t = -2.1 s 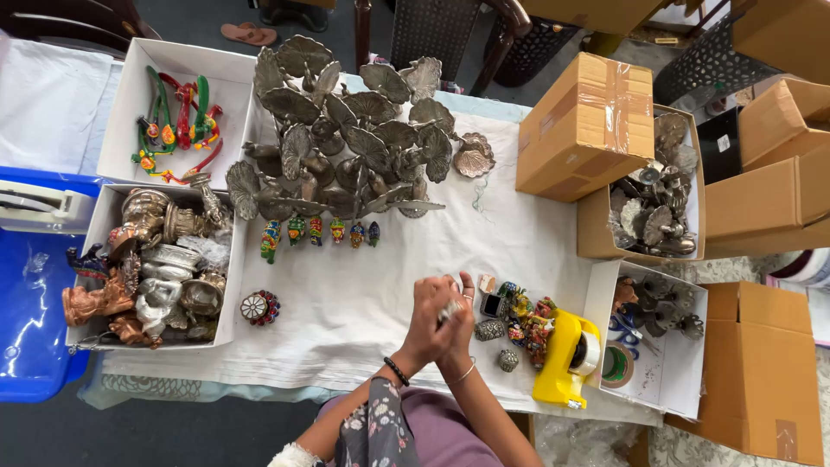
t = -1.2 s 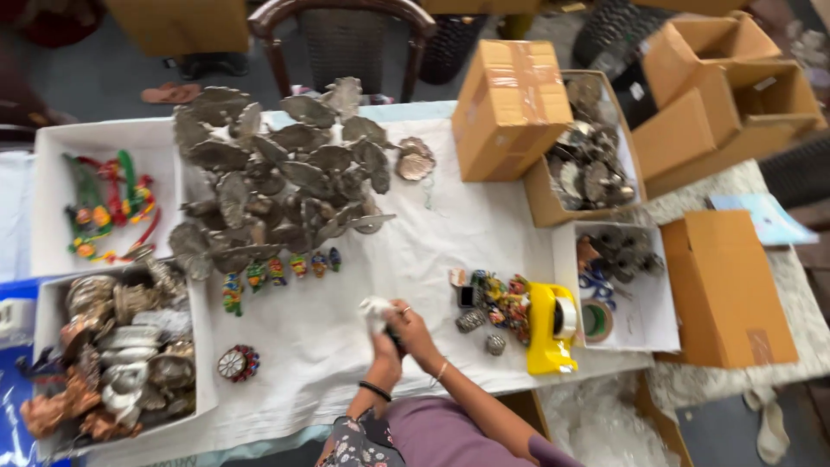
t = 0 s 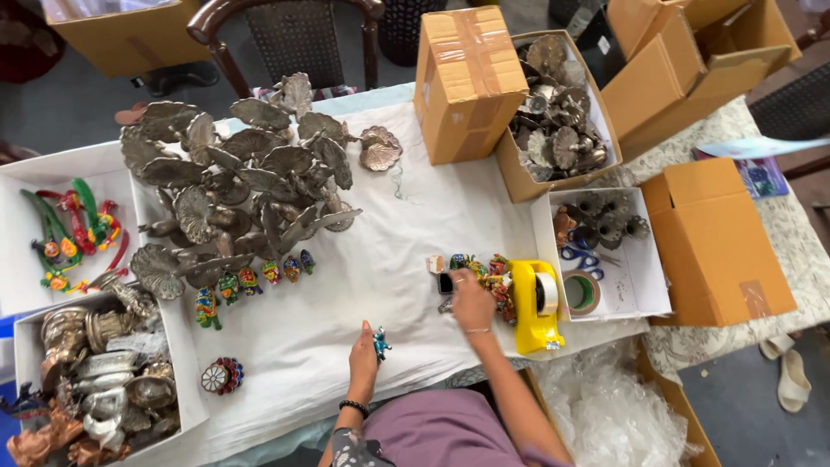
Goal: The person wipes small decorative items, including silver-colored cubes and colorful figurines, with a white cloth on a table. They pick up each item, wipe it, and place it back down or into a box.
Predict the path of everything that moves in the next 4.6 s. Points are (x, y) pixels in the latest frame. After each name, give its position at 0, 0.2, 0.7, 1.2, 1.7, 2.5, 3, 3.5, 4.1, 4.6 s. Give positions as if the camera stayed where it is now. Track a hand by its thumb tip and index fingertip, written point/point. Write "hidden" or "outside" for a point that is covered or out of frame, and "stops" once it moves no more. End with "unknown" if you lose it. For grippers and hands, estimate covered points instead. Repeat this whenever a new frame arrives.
white wiping cloth: (447, 305) (475, 321) (465, 302) (455, 284) (463, 252) (471, 219) stops
small teal and red painted figurine: (380, 344) (384, 351) (389, 349) (360, 343) stops
square silver box base with dark lining: (445, 283) (445, 283) (445, 283) (443, 294) (424, 291) (406, 296) (407, 295) (411, 296) (404, 295) (389, 299)
square ornate silver box lid: (458, 262) (458, 262) (453, 271) (392, 266) (392, 266) (392, 266) (392, 266) (392, 266) (389, 268) (395, 291)
small copper-colored ornament: (436, 263) (436, 263) (436, 263) (436, 263) (436, 263) (414, 293) (413, 292) (414, 296) (404, 297) hidden
left hand: (364, 322)/(387, 339) (369, 333)/(387, 350) (377, 337)/(379, 350) (448, 307)/(436, 272) (432, 303)/(418, 282) (412, 307)/(404, 282) (412, 306)/(405, 282) (417, 306)/(406, 284) (411, 307)/(394, 288) (397, 306)/(382, 285)
right hand: (456, 295)/(450, 273) (464, 294)/(465, 266) (450, 287)/(451, 261) (444, 268)/(448, 260) (455, 241)/(458, 231) (422, 298)/(413, 285) (413, 297)/(411, 291) (415, 293)/(416, 291) (399, 273)/(379, 257) (407, 303)/(385, 286)

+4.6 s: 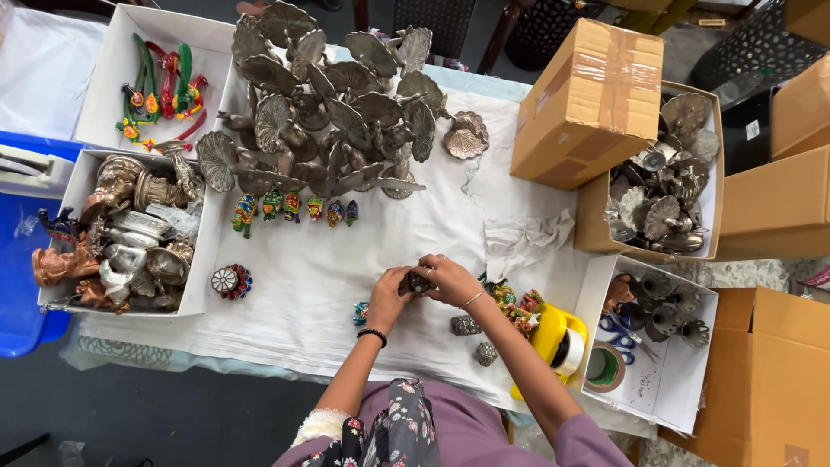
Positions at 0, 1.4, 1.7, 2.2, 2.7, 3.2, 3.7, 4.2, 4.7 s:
white wiping cloth: (525, 243) (525, 243) (525, 243) (525, 243) (525, 243) (525, 243) (525, 243) (517, 236) (443, 300)
small teal and red painted figurine: (361, 313) (361, 313) (361, 313) (361, 313) (361, 313) (361, 313) (361, 313) (381, 314) hidden
square silver box base with dark lining: (411, 283) (419, 282) (431, 282) (442, 280) (444, 273) (415, 285) (423, 263) stops
square ornate silver box lid: (421, 280) (428, 279) (438, 281) (449, 279) (450, 267) (414, 281) (422, 258) (430, 259) (430, 259)
left hand: (417, 295)/(411, 267) (418, 296)/(413, 269) (430, 298)/(426, 263) (439, 297)/(438, 261) (438, 268)/(455, 263) (393, 237)/(413, 266) (422, 278)/(397, 257) (375, 296)/(383, 286) (423, 286)/(452, 289)
right hand: (427, 295)/(413, 271) (431, 295)/(417, 269) (443, 295)/(440, 263) (454, 296)/(455, 260) (444, 280)/(456, 256) (417, 304)/(428, 283) (430, 258)/(436, 248) (515, 248)/(515, 243) (443, 292)/(440, 287)

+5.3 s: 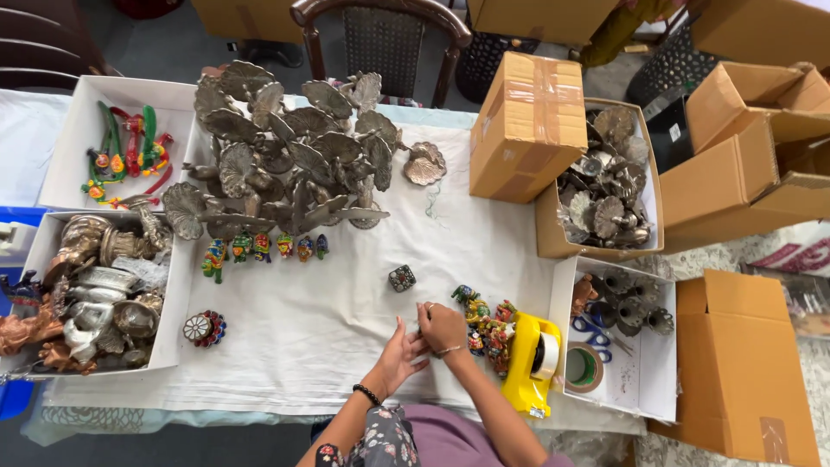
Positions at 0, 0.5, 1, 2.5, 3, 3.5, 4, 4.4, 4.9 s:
white wiping cloth: hidden hidden hidden (427, 324) (468, 341) (465, 331) (487, 287) (449, 279) (431, 310)
small teal and red painted figurine: hidden hidden hidden hidden hidden hidden (477, 295) (434, 285) (352, 242)
square silver box base with dark lining: (402, 279) (407, 270) (408, 316) (423, 309) (429, 304) (427, 310) (399, 324) stops
square ornate silver box lid: (402, 276) (407, 268) (407, 313) (336, 314) stops
small copper-colored ornament: hidden hidden hidden (424, 306) (412, 315) (403, 322) (394, 328) (394, 334) (395, 339)
left hand: (399, 316)/(431, 327) (419, 297)/(416, 266) (405, 290)/(406, 307) (423, 340)/(431, 339) (418, 318)/(424, 295) (416, 317)/(425, 299) (405, 339)/(391, 319) (443, 288)/(439, 273) (358, 263)/(358, 263)
right hand: (418, 302)/(423, 311) (404, 325)/(415, 324) (392, 322)/(398, 316) (419, 336)/(420, 314) (456, 346)/(461, 335) (453, 337)/(458, 325) (491, 281)/(478, 292) (456, 276)/(442, 296) (431, 297)/(435, 308)

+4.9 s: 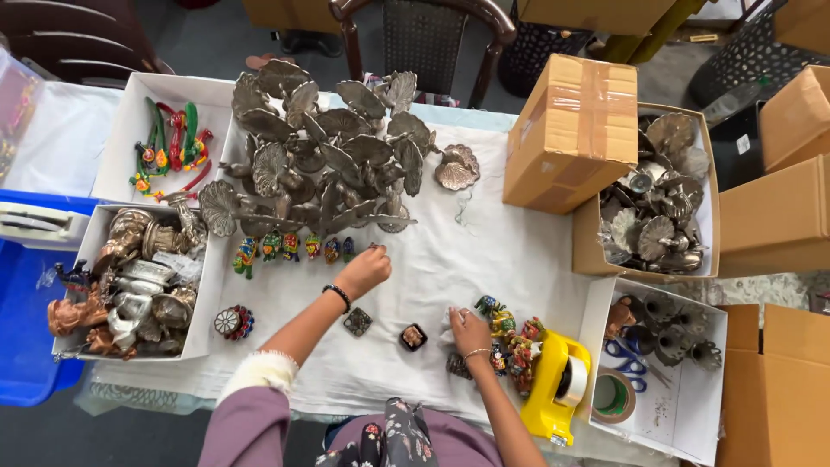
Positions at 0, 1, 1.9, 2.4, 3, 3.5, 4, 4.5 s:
white wiping cloth: (450, 327) (413, 333) (379, 316) (435, 312) (372, 305) (381, 305) (375, 307) (370, 315)
square silver box base with dark lining: (412, 337) (388, 350) (380, 332) (368, 316) (378, 327) (379, 327) (357, 317) (338, 318)
left hand: (379, 270)/(378, 270) (386, 327)/(394, 326) (375, 302)/(390, 304) (364, 309)/(373, 313) (386, 321)/(387, 317) (395, 345)/(392, 330) (355, 304)/(381, 299) (336, 299)/(357, 304)
right hand: (452, 309)/(456, 318) (400, 343)/(422, 337) (372, 335)/(367, 309) (421, 310)/(418, 302) (374, 298)/(371, 294) (400, 290)/(392, 302) (396, 297)/(388, 304) (367, 309)/(369, 297)

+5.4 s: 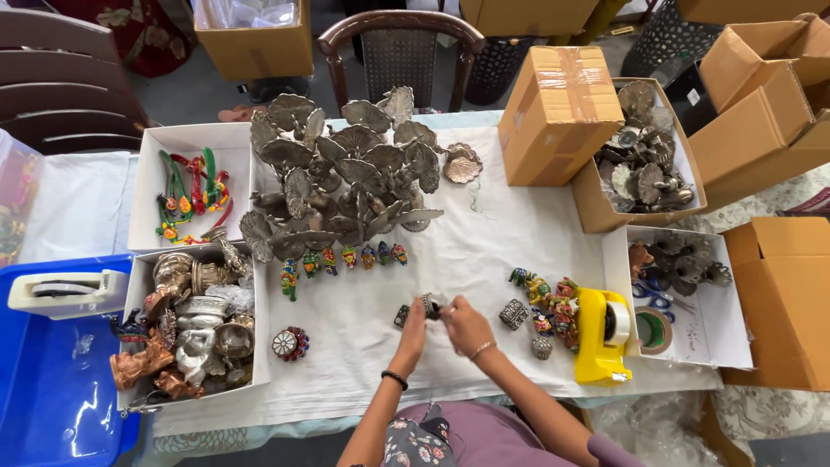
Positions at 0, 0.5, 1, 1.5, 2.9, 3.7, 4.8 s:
white wiping cloth: (440, 306) (421, 319) (457, 325) (446, 322) (428, 332) (426, 339) (466, 264)
left hand: (415, 300)/(429, 301) (410, 324)/(391, 296) (420, 323)/(396, 294) (414, 304)/(434, 303) (411, 308)/(426, 308) (413, 313)/(429, 319) (431, 332)/(429, 318)
right hand: (440, 317)/(443, 317) (433, 317)/(429, 303) (452, 334)/(450, 316) (445, 314)/(442, 302) (423, 320)/(417, 311) (422, 323)/(429, 320) (465, 260)/(464, 257)

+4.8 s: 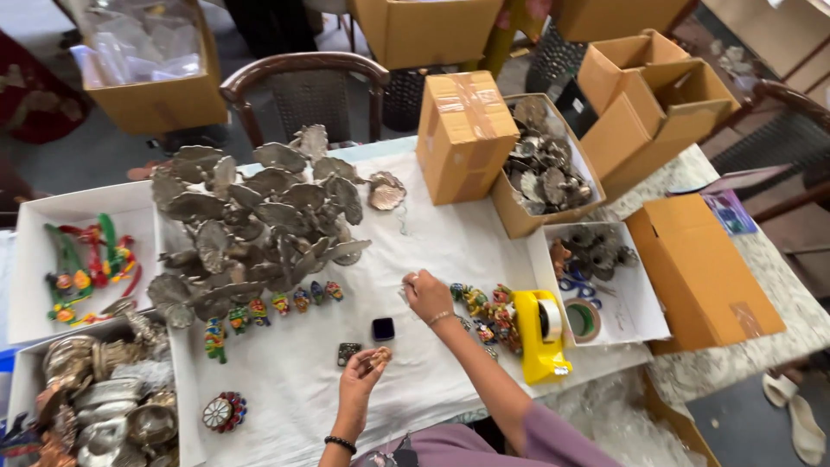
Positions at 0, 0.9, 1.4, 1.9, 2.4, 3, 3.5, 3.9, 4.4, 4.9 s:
white wiping cloth: (409, 289) (425, 288) stops
square ornate silver box lid: (348, 354) (348, 354) (348, 354) (348, 354) (348, 354) (348, 354) (348, 354) (348, 354) (378, 345) (392, 329)
small copper-colored ornament: (377, 357) (389, 327) (388, 327) (390, 329) (389, 329) (390, 329) (388, 329) (384, 335) (386, 325) hidden
left hand: (382, 365)/(378, 351) (384, 343)/(376, 314) (388, 342)/(379, 319) (389, 343)/(378, 319) (388, 344)/(377, 322) (385, 344)/(377, 318) (386, 344)/(375, 319) (385, 352)/(373, 319) (389, 349)/(375, 340) (383, 344)/(366, 329)
right hand: (406, 286)/(405, 282) (393, 328)/(398, 317) (391, 328)/(396, 319) (394, 332)/(396, 321) (393, 334)/(396, 322) (391, 332)/(390, 321) (393, 326)/(396, 322) (392, 320)/(393, 321) (390, 375)/(387, 335) (397, 343)/(390, 316)

